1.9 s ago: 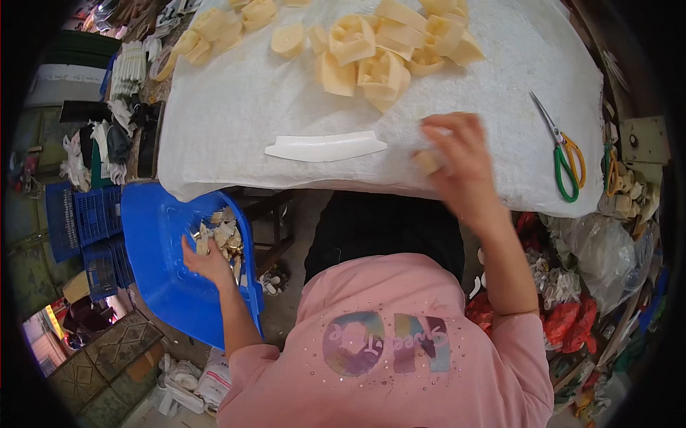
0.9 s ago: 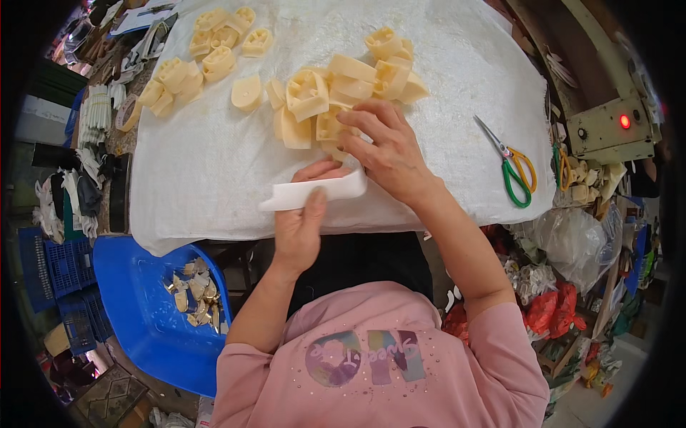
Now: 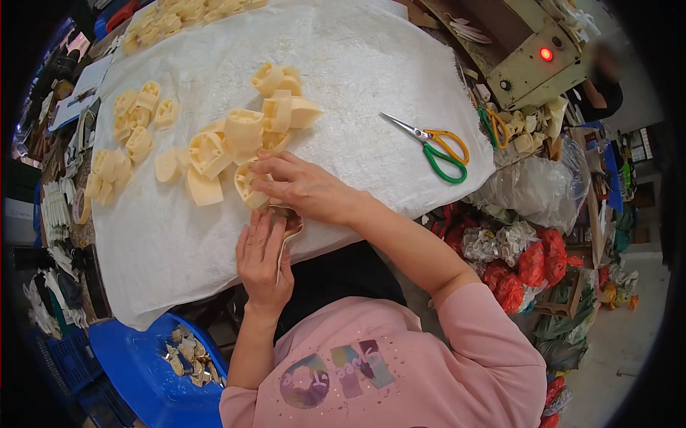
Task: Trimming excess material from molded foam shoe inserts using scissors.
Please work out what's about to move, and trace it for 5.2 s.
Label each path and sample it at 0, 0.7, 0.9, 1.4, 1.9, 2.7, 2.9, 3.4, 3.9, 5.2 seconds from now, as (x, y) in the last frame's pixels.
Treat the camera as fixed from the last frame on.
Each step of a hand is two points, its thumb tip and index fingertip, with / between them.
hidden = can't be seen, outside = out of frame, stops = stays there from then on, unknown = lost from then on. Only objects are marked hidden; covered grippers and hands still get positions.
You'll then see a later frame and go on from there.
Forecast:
white and gold covering strip: (292, 227) (286, 207) (235, 235) (251, 246) (249, 261) (267, 248) (268, 254) (281, 258) (288, 278) (289, 257)
cream molded heel block: hidden (334, 165) (335, 181) (311, 264) (299, 264) (300, 248) (293, 253) (300, 249) (299, 257) (300, 262)
left hand: (286, 242)/(284, 220) (274, 235)/(274, 216) (233, 232)/(244, 210) (241, 247)/(263, 218) (245, 259)/(270, 229) (245, 263)/(258, 236) (255, 263)/(263, 249) (274, 261)/(280, 246) (274, 263)/(291, 234) (281, 263)/(282, 266)
right hand: (282, 201)/(256, 187) (339, 167)/(333, 148) (353, 185)/(334, 165) (314, 261)/(312, 237) (314, 255)/(297, 254) (314, 256)/(297, 247) (316, 262)/(293, 259) (326, 263)/(304, 257) (318, 261)/(301, 258) (328, 264)/(306, 256)

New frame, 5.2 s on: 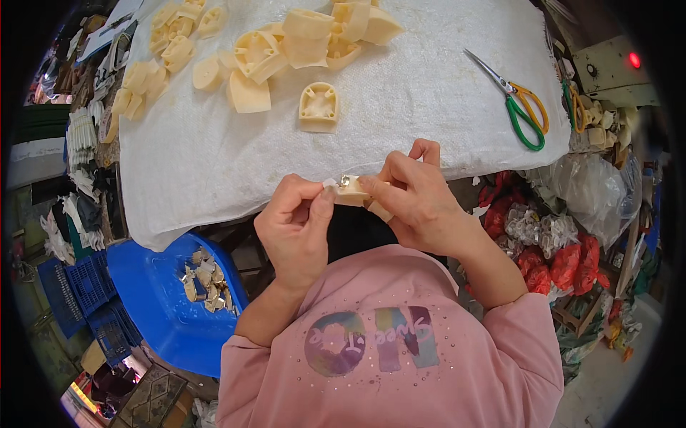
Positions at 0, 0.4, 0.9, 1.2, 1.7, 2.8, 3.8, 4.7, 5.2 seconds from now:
white and gold covering strip: (341, 184) (352, 182) (352, 192) (355, 204) (344, 171) (368, 187) (382, 199) (363, 168) (377, 175)
cream molded heel block: (353, 193) (361, 199) (370, 210) (371, 216) (359, 187) (375, 205) (371, 221) (355, 183) (365, 188)
left hand: (330, 191)/(331, 194) (349, 203)/(345, 190) (357, 207)/(351, 197) (363, 197)/(349, 203) (357, 205)/(349, 207) (367, 230)/(367, 229) (362, 231)/(359, 236) (352, 196)/(350, 195) (360, 203)/(352, 204)
right hand: (384, 202)/(363, 187) (381, 202)/(364, 189) (394, 213)/(363, 197) (400, 218)/(365, 207) (377, 208)/(357, 197) (410, 210)/(387, 192) (390, 225)/(357, 174) (384, 197)/(379, 170) (392, 183)/(390, 171)

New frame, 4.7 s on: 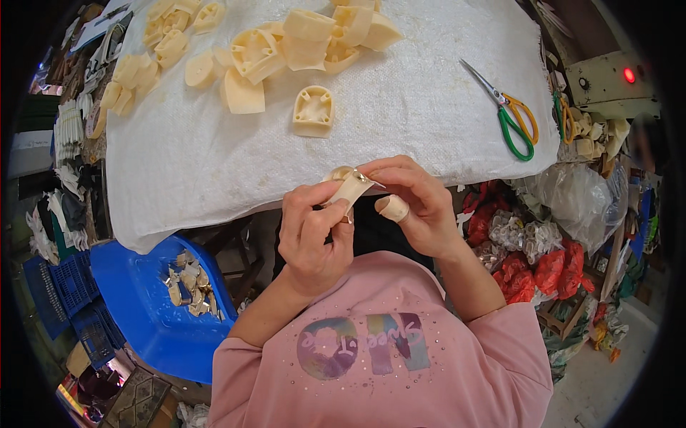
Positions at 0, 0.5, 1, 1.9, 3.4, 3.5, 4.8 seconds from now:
white and gold covering strip: (356, 174) (369, 182) (363, 185) (340, 200) (337, 179) (337, 180) (349, 188)
cream molded heel block: (347, 189) (357, 195) (353, 197) (364, 212) (345, 206) (345, 207) (351, 217)
left hand: (344, 202)/(342, 201) (351, 209)/(344, 210) (348, 213)/(346, 211) (358, 208)/(347, 200) (325, 193)/(338, 157) (326, 193)/(339, 157) (333, 188)/(328, 150)
right hand: (376, 204)/(372, 177) (384, 190)/(382, 178) (378, 198)/(375, 183) (372, 197)/(372, 190) (350, 231)/(355, 168) (351, 232)/(357, 167) (351, 208)/(332, 184)

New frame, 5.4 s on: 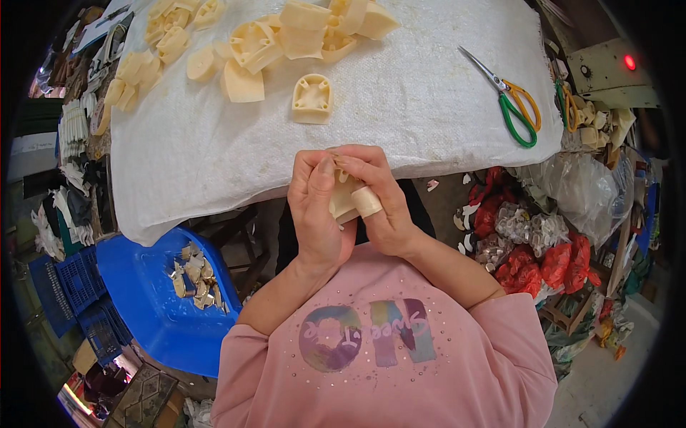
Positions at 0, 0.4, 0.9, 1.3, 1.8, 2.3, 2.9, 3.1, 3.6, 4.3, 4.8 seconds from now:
white and gold covering strip: (339, 164) (314, 163) (319, 155) (317, 162) (324, 167) (322, 147) (347, 210) (359, 166) (365, 162) (360, 142) (360, 146)
cream molded heel block: (344, 196) (338, 182) (338, 184) (339, 185) (341, 189) (325, 179) (349, 184) (360, 194) (365, 191) (354, 174) (337, 164)
left hand: (313, 166)/(330, 157) (316, 188)/(322, 133) (327, 188)/(320, 138) (326, 185)/(325, 145) (331, 192)/(323, 146) (255, 164)/(316, 123) (362, 208)/(343, 153) (355, 207)/(351, 158) (369, 202)/(352, 163) (363, 183)/(356, 151) (358, 179)/(316, 133)
right hand: (357, 195)/(337, 160) (350, 201)/(338, 140) (360, 189)/(339, 140) (360, 179)/(336, 147) (358, 178)/(334, 148) (376, 164)/(349, 137) (383, 158)/(367, 151) (375, 157)/(367, 164) (377, 165)/(358, 158) (367, 171)/(362, 130) (382, 169)/(370, 123)

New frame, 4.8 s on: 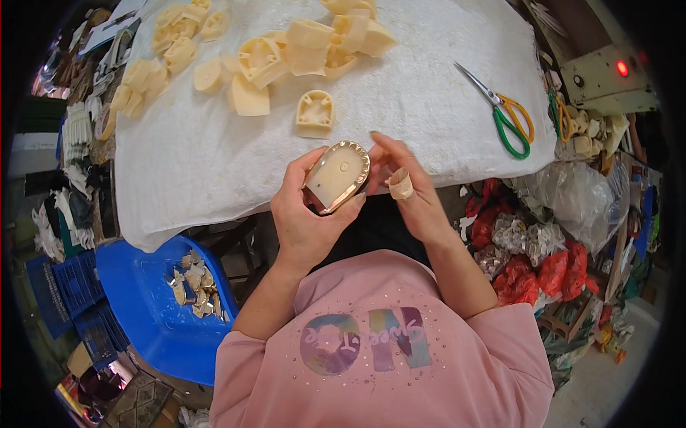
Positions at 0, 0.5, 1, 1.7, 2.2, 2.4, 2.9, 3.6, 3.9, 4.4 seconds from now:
white and gold covering strip: (359, 160) (354, 176) (351, 191) (355, 193) (363, 225) (360, 203) (345, 147) stops
cream molded heel block: (337, 178) (368, 193) (369, 204) (372, 207) (383, 211) (373, 189) (350, 165) (344, 163) stops
green and yellow handled scissors: (495, 101) (495, 101) (495, 101) (495, 101) (495, 101) (495, 101) (490, 98) (427, 186) stops
left hand: (356, 192)/(317, 148) (354, 212)/(338, 178) (352, 211)/(348, 209) (376, 233)/(366, 227) (365, 211)/(370, 198) (350, 196)/(359, 185) (344, 188)/(355, 177) (337, 184)/(339, 178) stops
right hand: (380, 183)/(369, 139) (381, 162)/(364, 149) (377, 170)/(356, 176) (363, 178)/(349, 186) (376, 171)/(356, 179) (442, 149)/(433, 140) (512, 126)/(510, 93) (441, 197)/(441, 171) (443, 192)/(440, 170) (443, 189)/(443, 168)

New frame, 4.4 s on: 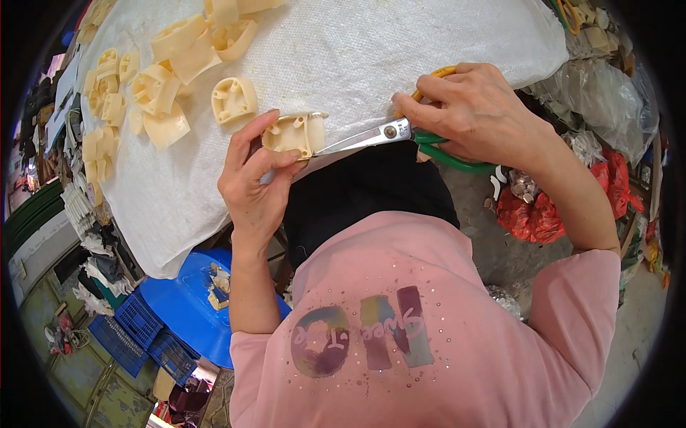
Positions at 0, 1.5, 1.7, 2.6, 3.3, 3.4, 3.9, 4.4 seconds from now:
white and gold covering strip: (293, 117) (284, 107) (280, 108) (280, 105) (236, 226) (223, 244) (277, 152) (277, 156)
cream molded heel block: (294, 136) (286, 129) (283, 131) (286, 125) (228, 211) (213, 232) (289, 168) (289, 169)
green and yellow handled scissors: (398, 131) (407, 58) (379, 34) (399, 27) (446, 6) (433, 2) (302, 71) (295, 76)
left hand: (299, 162)/(293, 158) (288, 153)/(282, 139) (289, 155)/(281, 142) (285, 155)/(277, 139) (250, 235)/(227, 224) (237, 249)/(216, 242) (298, 184)/(284, 182) (301, 185)/(284, 184)
right hand: (428, 127)/(415, 102) (366, 62)/(344, 45) (344, 37)/(331, 21) (352, 36)/(337, 13) (417, 20)/outside (416, 19)/outside (266, 102)/(246, 72) (260, 109)/(238, 79)

